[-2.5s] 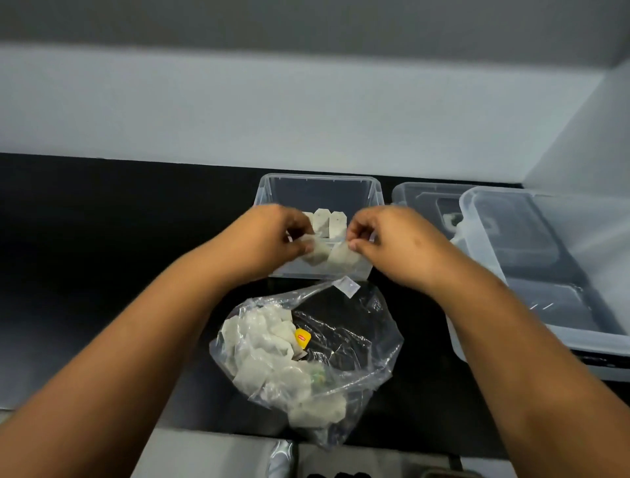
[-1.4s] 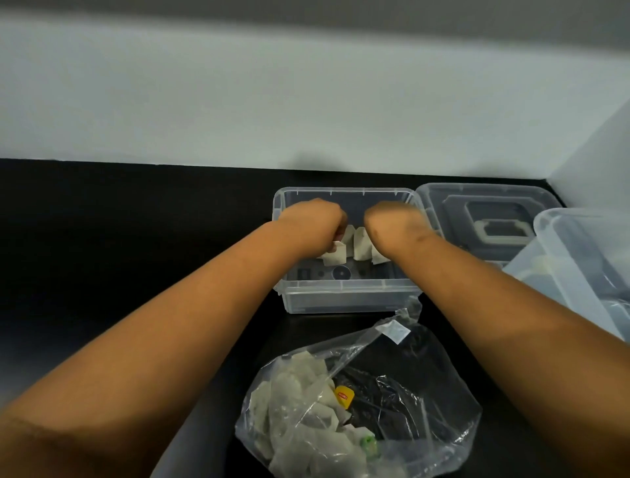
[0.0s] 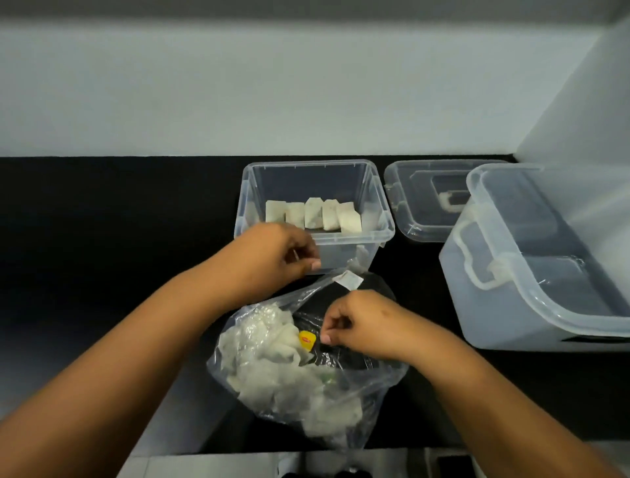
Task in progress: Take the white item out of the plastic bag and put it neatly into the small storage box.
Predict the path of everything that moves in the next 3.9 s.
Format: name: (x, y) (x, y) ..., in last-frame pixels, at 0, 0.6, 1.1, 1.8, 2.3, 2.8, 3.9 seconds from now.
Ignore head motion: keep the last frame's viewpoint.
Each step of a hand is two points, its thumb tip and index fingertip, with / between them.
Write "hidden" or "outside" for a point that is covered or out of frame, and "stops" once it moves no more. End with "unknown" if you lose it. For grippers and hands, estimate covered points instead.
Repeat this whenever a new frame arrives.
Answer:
clear plastic bag: (307, 363) (322, 360) (319, 365) (317, 355) stops
white tea bag: hidden hidden (327, 329) (347, 324) (347, 320) (352, 319) (327, 222)
tea bag with yellow tag: (303, 343) (303, 343) (303, 343) (310, 341) (316, 339) (316, 340) (295, 210)
left hand: (320, 265)/(319, 262) (280, 326)/(283, 310) (305, 320)/(311, 312) (313, 333)/(310, 331) (322, 320)/(318, 315) (324, 330)/(319, 318) (299, 199)/(301, 196)
right hand: (319, 338)/(321, 338) (281, 338)/(280, 320) (332, 320)/(331, 319) (348, 313)/(346, 318) (350, 310)/(350, 317) (353, 308)/(353, 314) (329, 212)/(327, 212)

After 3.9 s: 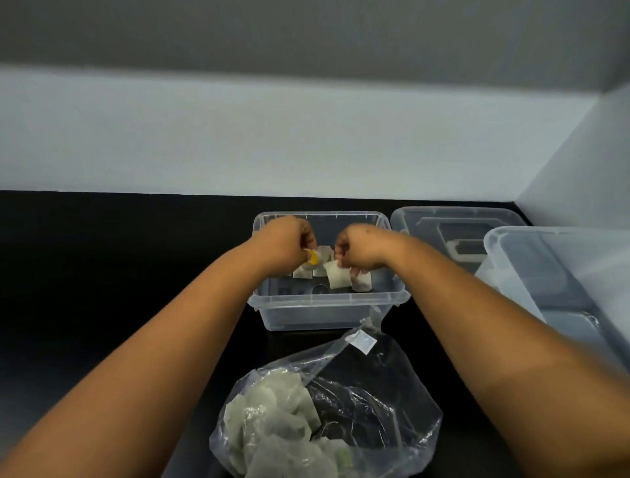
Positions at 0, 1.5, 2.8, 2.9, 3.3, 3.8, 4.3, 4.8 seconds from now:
clear plastic bag: (327, 409) (327, 409) (335, 418) (336, 418) (323, 423) stops
tea bag with yellow tag: (307, 265) (320, 277) stops
white tea bag: hidden hidden (292, 396) (293, 396) (333, 419) (360, 413) (380, 395) (373, 392)
left hand: (311, 253)/(314, 250) (316, 264)/(318, 259) (276, 383)/(290, 372) (278, 383)/(293, 371) (322, 394)/(332, 387) (301, 399)/(307, 394) (304, 379)/(317, 371) (312, 394)/(309, 393)
right hand: (340, 265)/(339, 265) (357, 253)/(370, 257) (292, 386)/(299, 388) (293, 386)/(303, 390) (330, 385)/(332, 391) (354, 382)/(356, 388) (383, 372)/(378, 378) (372, 369)/(374, 376)

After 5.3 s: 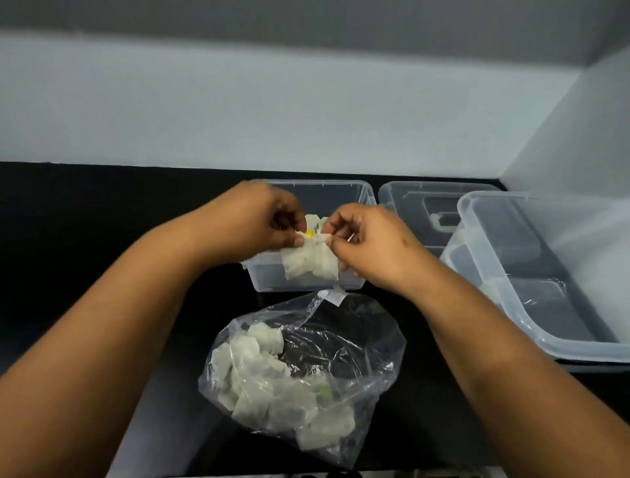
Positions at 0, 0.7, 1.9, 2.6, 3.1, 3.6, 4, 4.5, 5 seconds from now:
clear plastic bag: (305, 375) (305, 375) (305, 375) (305, 375) (310, 366) (312, 368) (320, 372) (301, 372) (305, 370)
white tea bag: (324, 258) (277, 240) (290, 239) stops
white tea bag: (296, 260) (243, 195) (272, 242) stops
white tea bag: hidden hidden hidden hidden hidden (271, 335) (272, 338) (321, 335) (338, 345)
white tea bag: hidden hidden hidden hidden hidden hidden hidden (306, 327) (321, 330)
left hand: (303, 243)/(305, 234) (239, 181)/(246, 178) (267, 221)/(272, 221) (284, 303)/(273, 303) (243, 341)/(228, 322) (230, 336)/(231, 318) (246, 327)/(242, 311) (226, 329)/(225, 319) (309, 333)/(315, 331)
right hand: (330, 239)/(323, 238) (286, 231)/(283, 230) (321, 215)/(323, 219) (306, 347)/(304, 346) (271, 338)/(267, 317) (259, 341)/(270, 326) (258, 341)/(265, 334) (310, 334)/(318, 328) (336, 332)/(330, 329)

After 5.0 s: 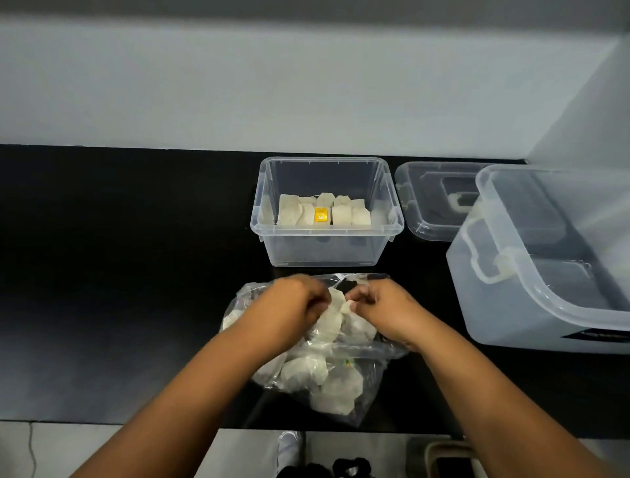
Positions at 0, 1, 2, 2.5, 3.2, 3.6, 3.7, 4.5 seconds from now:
white tea bag: (350, 315) (349, 203) (285, 217) (287, 222) stops
white tea bag: (326, 320) (320, 207) (258, 172) (312, 218) (305, 220) stops
white tea bag: (360, 329) (360, 329) (360, 329) (360, 329) (360, 329) (360, 329) (352, 325) (364, 315)
left hand: (323, 302)/(329, 301) (324, 200)/(323, 196) (259, 164)/(262, 163) (306, 211)/(313, 208) (316, 180)/(311, 182) (331, 300)/(333, 302) (325, 303)/(328, 305) (344, 307)/(354, 291)
right hand: (349, 304)/(343, 302) (345, 194)/(345, 191) (289, 198)/(290, 197) (346, 168)/(352, 181) (366, 227)/(369, 236) (354, 306)/(344, 304) (352, 320)/(333, 314) (364, 306)/(361, 310)

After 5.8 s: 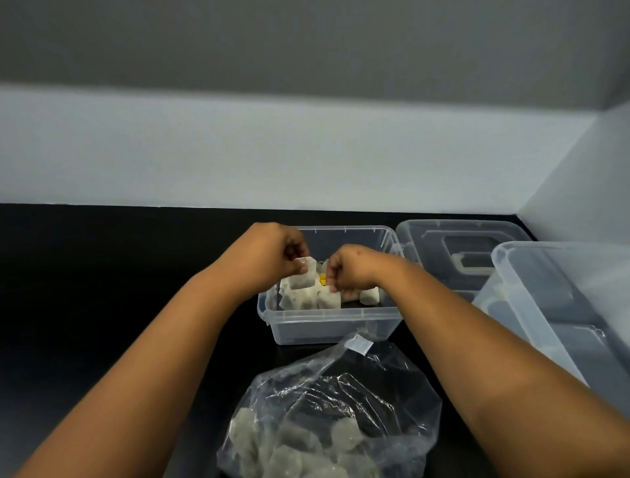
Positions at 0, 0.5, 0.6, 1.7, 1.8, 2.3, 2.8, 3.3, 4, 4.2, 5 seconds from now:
clear plastic bag: (330, 416) (330, 416) (330, 416) (330, 416) (330, 416) (322, 436) (322, 436) (321, 435) (320, 429) stops
white tea bag: (302, 273) (316, 287) (324, 289) hidden hidden hidden hidden hidden hidden hidden hidden
white tea bag: (345, 433) (345, 433) (345, 433) (345, 433) (345, 433) (345, 433) (345, 433) (345, 439) (365, 413) (367, 406) (359, 289)
tea bag with green tag: hidden hidden hidden hidden hidden hidden hidden hidden outside (356, 473) (337, 318)
left hand: (305, 269)/(306, 260) (313, 275)/(318, 270) (322, 278)/(326, 270) (360, 282)/(359, 270) (362, 310)/(362, 295) (336, 457)/(332, 428) outside outside (354, 469)/(355, 460) (345, 449)/(345, 445) (331, 289)/(336, 291)
right hand: (340, 284)/(333, 288) (343, 279)/(342, 277) (350, 270)/(351, 271) (371, 368)/(370, 366) (367, 397)/(366, 398) (365, 431)/(359, 423) (362, 458)/(341, 430) (343, 438)/(344, 431) (369, 410)/(371, 411) (371, 404)/(376, 407) (366, 281)/(365, 284)

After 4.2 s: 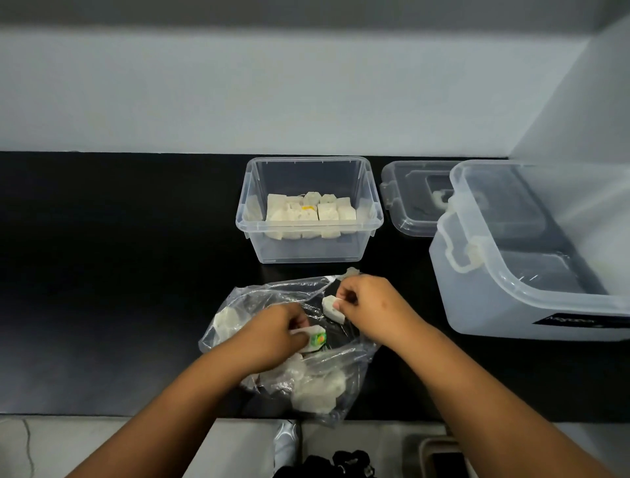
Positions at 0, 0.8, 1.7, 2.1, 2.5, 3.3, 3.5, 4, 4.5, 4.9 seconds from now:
clear plastic bag: (293, 345) (293, 345) (293, 345) (293, 345) (293, 345) (293, 345) (311, 334) stops
white tea bag: (334, 309) (321, 200) (341, 227) stops
tea bag with green tag: (309, 339) (284, 202) (297, 203) (311, 212) (323, 221) (320, 232) stops
bunch of white tea bags: hidden hidden hidden hidden hidden (264, 341) (264, 341) (258, 342) (258, 339) (285, 321)
left hand: (309, 334)/(308, 330) (292, 194)/(297, 197) (293, 201)/(300, 196) (306, 211)/(312, 206) (318, 222)/(321, 217) (277, 289)/(280, 284) (259, 308)/(259, 303) (256, 373)/(252, 333) (252, 364)/(238, 358) (256, 360)/(234, 359)
right hand: (333, 301)/(338, 304) (322, 186)/(321, 188) (346, 210)/(339, 211) (345, 199)/(345, 199) (356, 183)/(356, 189) (304, 318)/(301, 317) (283, 329)/(282, 329) (269, 337)/(275, 330) (265, 352)/(265, 329) (295, 331)/(296, 308)

